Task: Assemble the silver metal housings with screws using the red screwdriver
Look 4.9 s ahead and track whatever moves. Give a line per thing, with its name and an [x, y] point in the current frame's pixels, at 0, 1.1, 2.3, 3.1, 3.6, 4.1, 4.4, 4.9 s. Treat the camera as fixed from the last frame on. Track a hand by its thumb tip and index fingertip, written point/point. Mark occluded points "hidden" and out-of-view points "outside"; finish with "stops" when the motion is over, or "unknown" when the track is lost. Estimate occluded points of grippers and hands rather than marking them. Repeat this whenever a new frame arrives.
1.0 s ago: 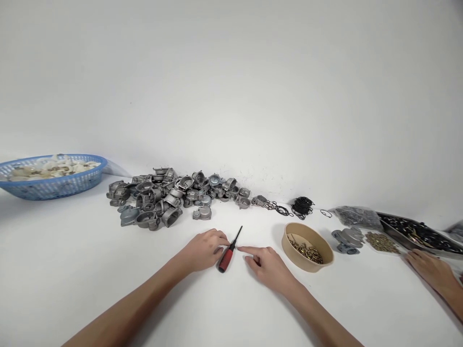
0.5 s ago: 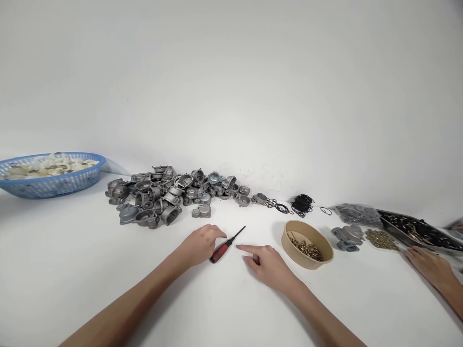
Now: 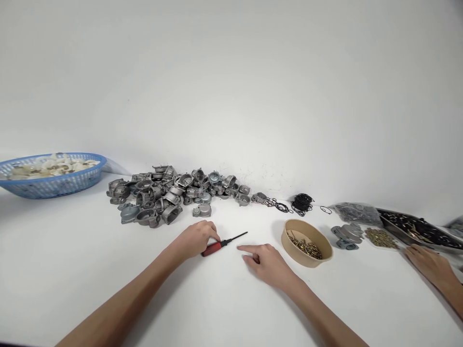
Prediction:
red-handled screwdriver: [223, 244] [232, 262] [240, 265] [262, 238] [262, 240] [265, 244] stops
silver housing body with cream float: hidden hidden [94, 221] [108, 226] [133, 227] [236, 238] [236, 241] [237, 245]
silver bowl-shaped housing cover: [203, 210] [203, 210] [203, 210] [203, 210] [203, 210] [203, 210] [206, 210] [215, 205]
left hand: [204, 237]/[219, 243] [229, 250]/[228, 250] [233, 257]/[233, 258] [135, 201]/[117, 192] [142, 228]/[141, 217] [235, 254]/[244, 228] [218, 220]/[218, 207] [217, 212]/[213, 205]
right hand: [248, 255]/[238, 249] [249, 256]/[232, 253] [237, 257]/[234, 259] [263, 244]/[258, 240] [260, 240]/[254, 234] [240, 255]/[241, 222] [238, 255]/[238, 228] [248, 240]/[248, 222]

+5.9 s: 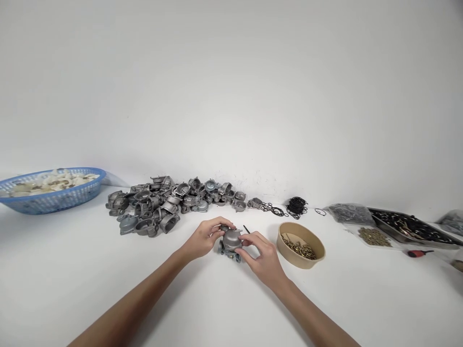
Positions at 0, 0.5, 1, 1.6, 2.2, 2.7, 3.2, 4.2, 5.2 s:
small brass screw: hidden hidden hidden hidden [241, 244] [243, 246] [231, 231] [225, 246] [223, 245]
small brass screw: hidden hidden hidden hidden [253, 243] [246, 247] [245, 245] stops
left hand: [226, 230]/[233, 227] [222, 240]/[236, 233] [231, 256]/[238, 235] [229, 255]/[238, 238] [240, 249]/[246, 238] [243, 250]/[246, 252] [230, 234]/[232, 229] [226, 248]/[225, 245] [222, 245]/[223, 246]
right hand: [240, 249]/[239, 239] [284, 228]/[280, 227] [293, 244]/[293, 249] [295, 245]/[293, 248] [256, 242]/[255, 240] [247, 248]/[247, 247] [263, 236]/[256, 236] [243, 241]/[245, 240] [246, 244]/[243, 246]

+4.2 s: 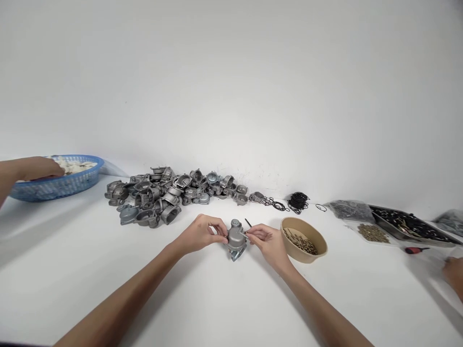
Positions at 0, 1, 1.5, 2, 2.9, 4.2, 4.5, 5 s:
red-handled screwdriver: [250, 226] [250, 226] [261, 239] [263, 226] [254, 216] [245, 218] [245, 217] [249, 215]
small brass screw: [245, 234] [245, 236] hidden hidden [242, 243] stops
left hand: [228, 241]/[227, 238] [225, 238]/[226, 239] [242, 253]/[236, 220] [241, 252]/[243, 226] [243, 256]/[246, 236] [237, 260]/[244, 234] [235, 263]/[244, 231] [233, 260]/[243, 230]
right hand: [246, 234]/[247, 233] [249, 237]/[246, 239] [267, 241]/[263, 235] [268, 227]/[264, 222] [256, 200]/[253, 201] [246, 213]/[237, 197] [246, 212]/[237, 194] [250, 206]/[245, 190]

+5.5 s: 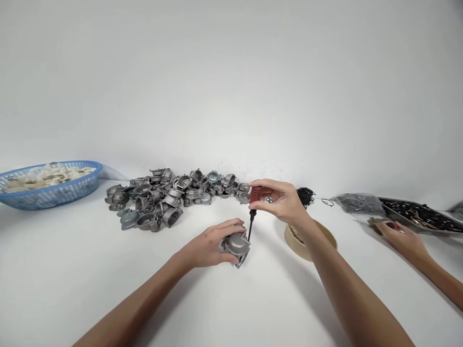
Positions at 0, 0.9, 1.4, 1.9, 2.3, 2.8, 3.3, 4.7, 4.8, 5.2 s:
red-handled screwdriver: [253, 212] [249, 218] [240, 221] [238, 220] stops
right hand: [251, 207]/[247, 186] [248, 211]/[250, 185] [239, 216]/[235, 191] [241, 207]/[231, 191] [237, 219]/[227, 193] [239, 219]/[231, 195] [237, 220]/[228, 196] [234, 220]/[229, 193] [236, 218]/[227, 194] [240, 217]/[230, 195]

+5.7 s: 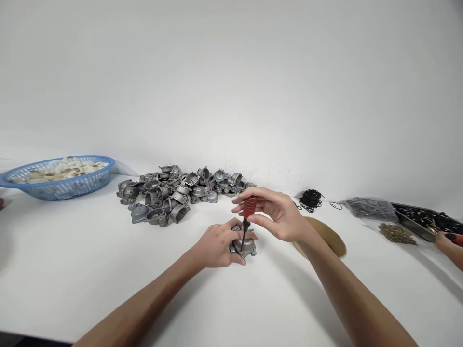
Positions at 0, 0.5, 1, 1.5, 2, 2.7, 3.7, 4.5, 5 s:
red-handled screwdriver: [247, 224] [249, 225] [247, 223] [251, 223] [250, 220] [279, 236] [283, 239] [283, 238] [277, 232]
silver housing body with cream float: [244, 248] [244, 247] [245, 247] [244, 247] [242, 245] [236, 242] [239, 243] [238, 242] [232, 242]
left hand: [248, 263]/[254, 239] [248, 263]/[251, 239] [248, 261]/[254, 238] [246, 261]/[255, 237] [243, 264]/[245, 222] [239, 259]/[246, 221] [243, 259]/[248, 231] [247, 263]/[246, 224] [245, 251]/[242, 230]
right hand: [249, 218]/[240, 198] [246, 225]/[239, 202] [249, 216]/[238, 199] [248, 214]/[243, 199] [252, 212]/[245, 200] [288, 227]/[287, 232] [292, 235]/[290, 236] [292, 236]/[291, 234] [287, 234]/[286, 229]

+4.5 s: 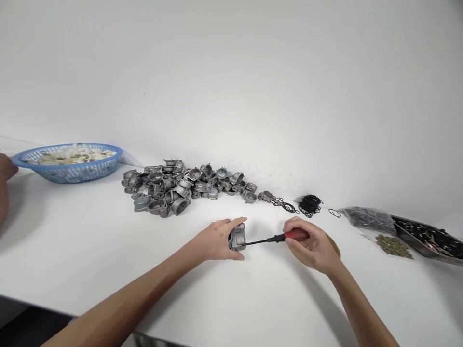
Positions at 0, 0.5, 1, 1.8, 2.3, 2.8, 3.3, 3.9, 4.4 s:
red-handled screwdriver: [279, 238] [273, 232] [275, 230] [277, 232] [277, 231] [277, 230] [277, 231] [263, 224] [254, 216]
silver housing body with cream float: [234, 238] [229, 237] [230, 240] [232, 241] [232, 240] [229, 229] [229, 226] [220, 209] [258, 238]
silver bowl-shaped housing cover: [239, 238] [239, 236] [241, 244] [243, 243] [243, 242] [240, 227] [239, 226] [230, 206] [268, 244]
left hand: [241, 259]/[244, 222] [241, 247]/[240, 227] [235, 258]/[237, 231] [240, 259]/[239, 234] [237, 256]/[238, 234] [232, 236]/[239, 220] [227, 230]/[238, 222] [228, 215]/[226, 198] [250, 242]/[266, 235]
right hand: [288, 237]/[286, 235] [283, 235]/[282, 230] [283, 229]/[283, 227] [286, 226]/[286, 234] [288, 231]/[286, 231] [289, 227]/[284, 229] [285, 231]/[288, 236] [271, 232]/[266, 226] [249, 244]/[267, 213]

